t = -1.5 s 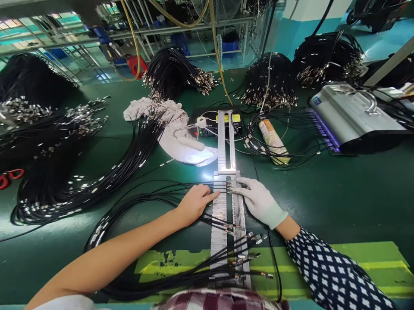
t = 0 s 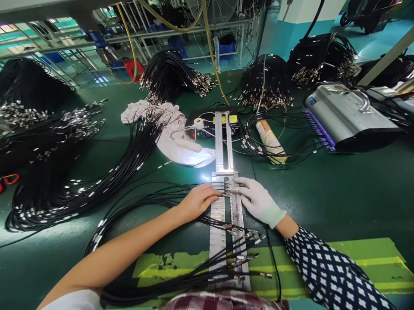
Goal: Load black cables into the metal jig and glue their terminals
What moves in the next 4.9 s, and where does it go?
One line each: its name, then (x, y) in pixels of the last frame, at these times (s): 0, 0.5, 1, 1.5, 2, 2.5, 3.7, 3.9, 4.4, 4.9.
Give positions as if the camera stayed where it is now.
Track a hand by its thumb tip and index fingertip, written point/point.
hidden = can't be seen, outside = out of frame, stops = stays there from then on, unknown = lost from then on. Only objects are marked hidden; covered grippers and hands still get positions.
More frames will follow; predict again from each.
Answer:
black cable with metal terminal: hidden hidden hidden hidden (138, 215) (141, 206) (163, 192) (164, 192) (164, 191) hidden
left hand: (217, 195)/(221, 196) (220, 197)/(224, 197) (213, 201)/(223, 196) (219, 193)/(227, 189) (185, 219)/(182, 223) (190, 209)/(196, 205) (207, 192)/(215, 193) (207, 195)/(216, 195) (204, 206)/(212, 202) (208, 201)/(215, 198)
right hand: (242, 194)/(231, 191) (242, 194)/(231, 191) (239, 188)/(235, 180) (233, 178)/(230, 171) (242, 221)/(236, 214) (244, 259)/(239, 263) (243, 179)/(239, 180) stops

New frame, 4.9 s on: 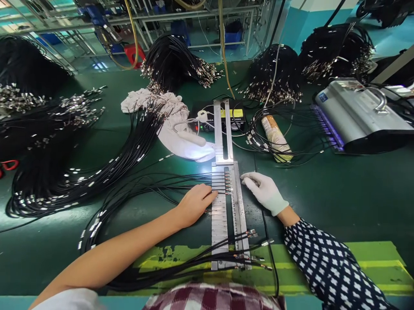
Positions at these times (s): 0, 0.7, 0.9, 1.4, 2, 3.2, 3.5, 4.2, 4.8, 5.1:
black cable with metal terminal: hidden hidden hidden (156, 204) (162, 193) (167, 189) (165, 190) (166, 188) hidden hidden
left hand: (211, 196)/(217, 194) (204, 201)/(216, 194) (207, 202)/(218, 193) (189, 223)/(187, 228) (208, 203)/(217, 199) (209, 200)/(220, 198) (205, 204)/(217, 198) (218, 206)/(224, 203) (219, 208)/(226, 205) (211, 206)/(223, 203)
right hand: (246, 179)/(241, 179) (245, 179)/(241, 179) (245, 178)/(240, 178) (249, 186)/(244, 185) stops

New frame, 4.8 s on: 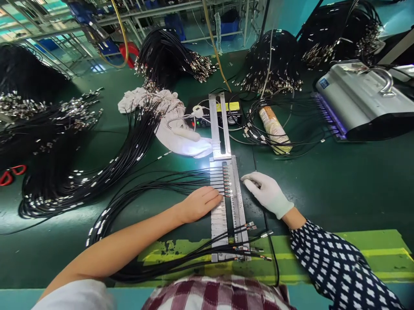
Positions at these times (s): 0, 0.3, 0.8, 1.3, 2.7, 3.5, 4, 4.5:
bundle of black cables: (158, 268) (158, 268) (158, 268) (158, 268) (116, 250) (120, 242) stops
black cable with metal terminal: hidden hidden hidden hidden (155, 216) (159, 219) (145, 225) (158, 213)
left hand: (217, 202)/(224, 199) (209, 201)/(222, 197) (216, 199)/(228, 194) (220, 199)/(231, 193) (142, 220)/(152, 218) (231, 204)/(230, 199) (186, 209)/(187, 211) (208, 203)/(215, 202)
right hand: (246, 180)/(242, 181) (246, 180)/(241, 181) (228, 171)/(231, 162) (235, 171)/(235, 166) (243, 179)/(241, 170) (239, 197)/(236, 194) (237, 198)/(239, 202) (243, 189)/(240, 180)

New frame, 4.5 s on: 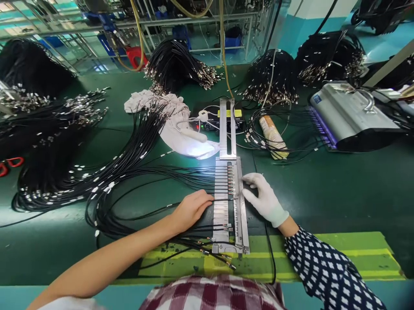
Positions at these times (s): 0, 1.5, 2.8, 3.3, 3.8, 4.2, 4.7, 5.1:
black cable with metal terminal: hidden (183, 218) (181, 230) (175, 213) (178, 208) (175, 210) (170, 212) hidden
black cable with metal terminal: hidden hidden hidden hidden hidden hidden (169, 239) (175, 223)
left hand: (210, 201)/(216, 201) (204, 212)/(203, 215) (211, 228)/(212, 224) (213, 209)/(220, 208) (215, 206)/(221, 206) (209, 211)/(219, 205) (193, 236)/(191, 240) (217, 211)/(221, 213)
right hand: (244, 190)/(241, 181) (244, 195)/(240, 190) (247, 202)/(236, 201) (245, 198)/(238, 199) stops

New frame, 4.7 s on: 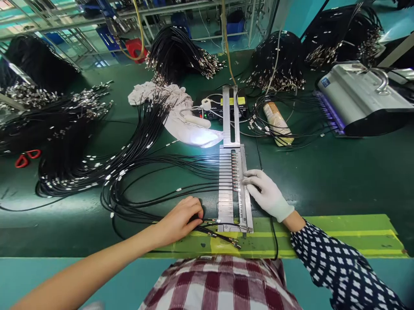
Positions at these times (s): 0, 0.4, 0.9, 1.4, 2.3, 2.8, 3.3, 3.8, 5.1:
black cable with metal terminal: (178, 220) (183, 205) (184, 196) (184, 196) (180, 197) hidden hidden hidden hidden
black cable with metal terminal: hidden hidden hidden hidden (173, 211) (184, 203) (184, 202) (185, 202) hidden
black cable with metal terminal: hidden hidden (193, 229) (193, 229) (193, 229) (193, 229) (193, 229) (189, 228) (186, 216)
left hand: (200, 218)/(198, 221) (222, 195)/(226, 197) (218, 192)/(227, 193) (213, 196)/(224, 194) (190, 204)/(192, 206) (220, 200)/(224, 199) (213, 202)/(225, 198) (229, 217)/(228, 221) (217, 209)/(224, 207)

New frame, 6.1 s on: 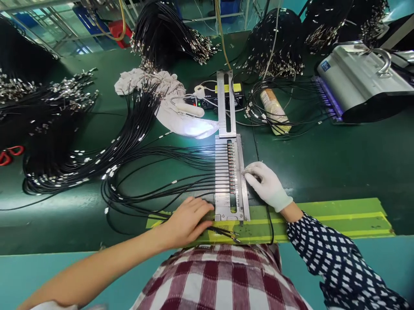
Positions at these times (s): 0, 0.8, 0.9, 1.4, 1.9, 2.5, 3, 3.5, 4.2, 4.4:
black cable with metal terminal: (178, 220) (179, 211) (180, 207) (180, 203) (178, 202) hidden hidden hidden hidden hidden
black cable with metal terminal: hidden hidden hidden hidden (179, 224) (176, 205) stops
black cable with metal terminal: hidden hidden hidden hidden hidden (188, 226) (188, 226) (178, 226) (176, 213) (177, 211)
left hand: (210, 218)/(215, 210) (213, 205)/(218, 203) (211, 202)/(219, 198) (211, 198)/(220, 197) (210, 222)/(212, 219) (205, 202)/(220, 202) (206, 202)/(220, 201) (200, 229)/(202, 226) (213, 210)/(221, 208) (212, 206)/(221, 205)

